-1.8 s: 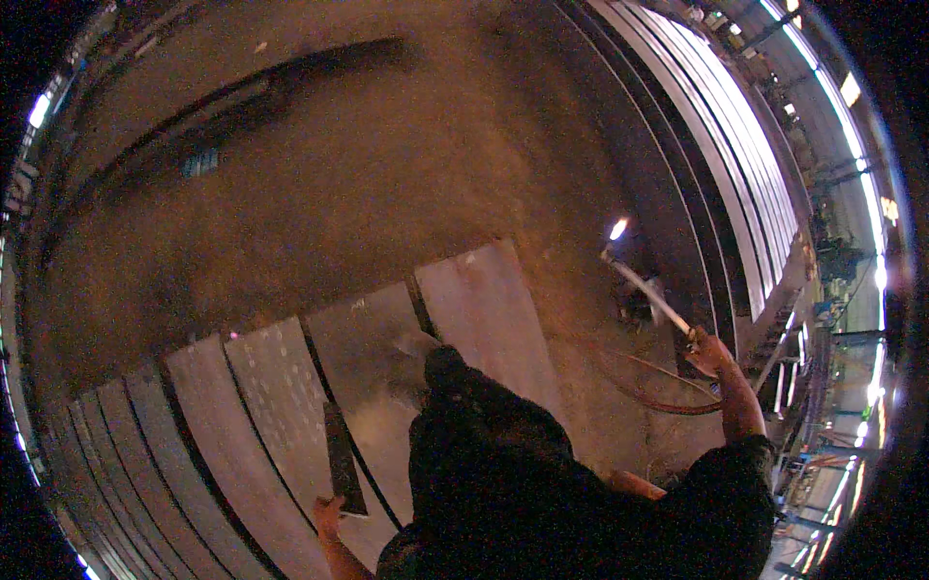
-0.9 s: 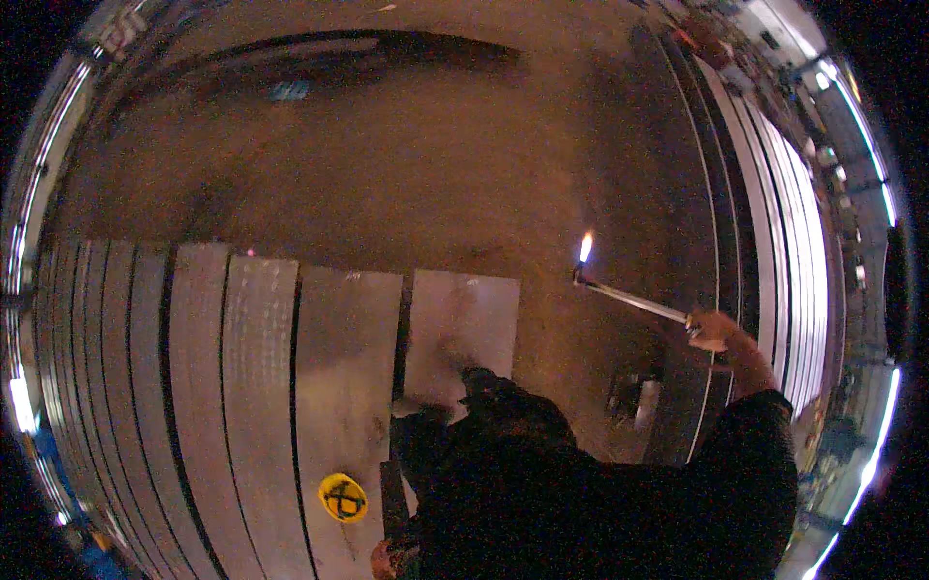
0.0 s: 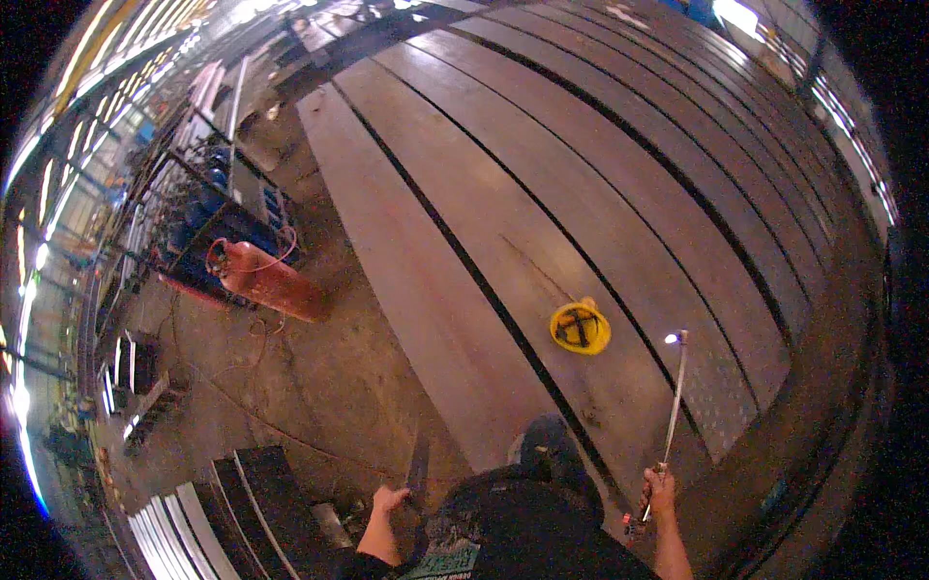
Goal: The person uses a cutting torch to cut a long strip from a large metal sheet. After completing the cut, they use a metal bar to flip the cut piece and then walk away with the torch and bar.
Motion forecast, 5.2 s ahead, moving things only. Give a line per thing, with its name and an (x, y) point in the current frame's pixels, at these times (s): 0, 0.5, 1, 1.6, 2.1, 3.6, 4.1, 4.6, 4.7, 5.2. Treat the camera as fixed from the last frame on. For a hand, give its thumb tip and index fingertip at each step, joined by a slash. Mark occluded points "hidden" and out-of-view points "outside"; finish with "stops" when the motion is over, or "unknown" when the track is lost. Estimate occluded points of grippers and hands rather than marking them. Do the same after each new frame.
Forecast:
gas cutting torch with hose: (669, 438) (539, 278) (437, 150) (383, 82) (353, 61) outside outside outside outside outside
flat dark metal bar: (418, 471) hidden hidden hidden hidden (309, 117) (304, 96) (300, 77) (299, 74) (311, 72)
left hand: (413, 489)/(398, 492) (405, 431)/(394, 444) (363, 317)/(356, 332) (334, 218)/(329, 230) (313, 173)/(308, 185) (304, 117)/(299, 125) (305, 102)/(302, 109) (296, 80)/(291, 86) (294, 73)/(290, 78) (304, 65)/(301, 70)
right hand: (648, 471)/(652, 476) (540, 327)/(551, 325) (435, 179)/(452, 179) (375, 101)/(389, 104) (346, 72)/(354, 75) outside/(339, 3) outside outside outside outside

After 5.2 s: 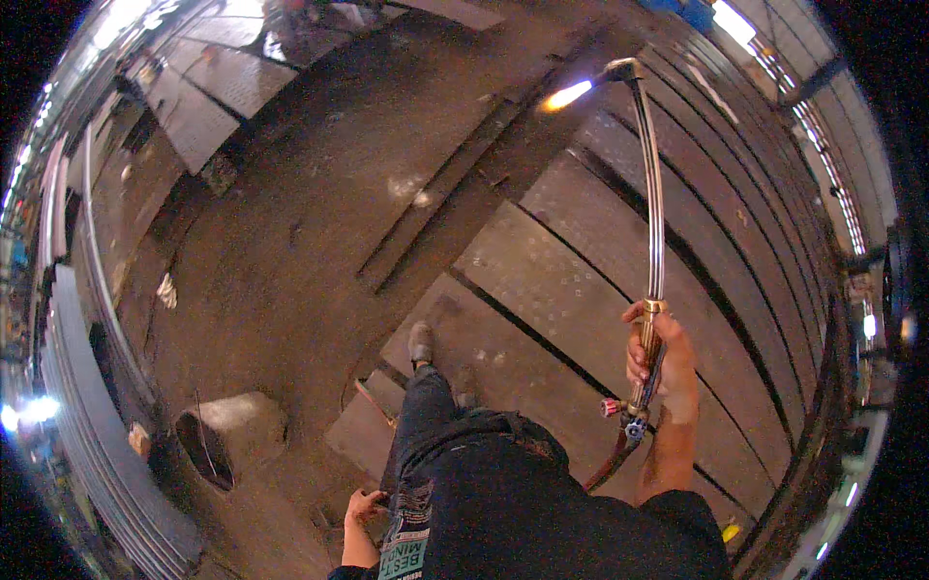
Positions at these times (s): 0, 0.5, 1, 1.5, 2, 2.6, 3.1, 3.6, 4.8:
gas cutting torch with hose: (656, 258) (698, 245) (736, 294) (734, 292) (746, 206) (754, 111) (758, 130) (785, 166) (799, 226)
flat dark metal bar: (385, 465) (369, 407) (375, 353) (383, 332) (404, 294) (424, 257) (452, 177) hidden (693, 133)
left hand: (382, 491)/(372, 495) (355, 430)/(349, 433) (339, 365)/(356, 381) (335, 333)/(344, 348) (369, 315)/(373, 328) (403, 257)/(400, 267) (422, 157)/(426, 173) (518, 102)/(507, 113) (687, 111)/(681, 112)
right hand: (663, 308)/(630, 318) (689, 292)/(660, 303) (730, 330)/(701, 332) (716, 322)/(703, 328) (732, 237)/(729, 245) (748, 127)/(743, 137) (749, 140)/(748, 151) (770, 168)/(772, 188) (794, 219)/(796, 230)

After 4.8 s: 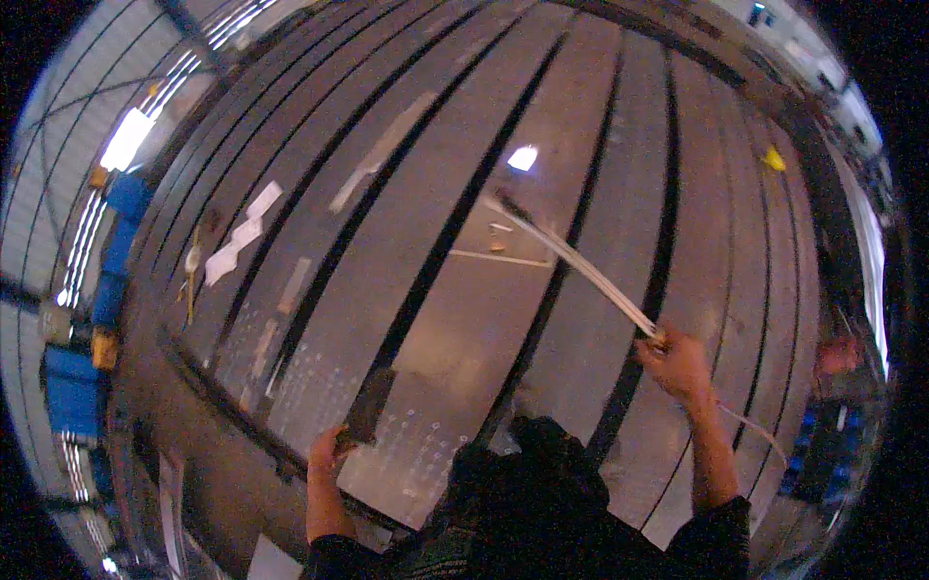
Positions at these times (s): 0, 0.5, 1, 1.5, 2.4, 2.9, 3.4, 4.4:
gas cutting torch with hose: (613, 294) (235, 206) (488, 94) (478, 301) (79, 325) (124, 382) (152, 455) (252, 545)
flat dark metal bar: (367, 407) (329, 355) (289, 285) (315, 252) (379, 180) (272, 269) (235, 365) (311, 562)
left hand: (339, 432)/(343, 437) (332, 386)/(336, 392) (322, 286)/(320, 293) (331, 208)/(328, 213) (445, 170)/(444, 173) (364, 246)/(376, 244) (308, 332)/(323, 321) (376, 543)/(375, 535)
right hand: (632, 355)/(643, 337) (261, 229)/(280, 209) (457, 128)/(481, 133) (436, 270)/(454, 251) (88, 323)/(97, 328) (130, 366)/(141, 370) (159, 439)/(164, 439) (248, 526)/(250, 525)

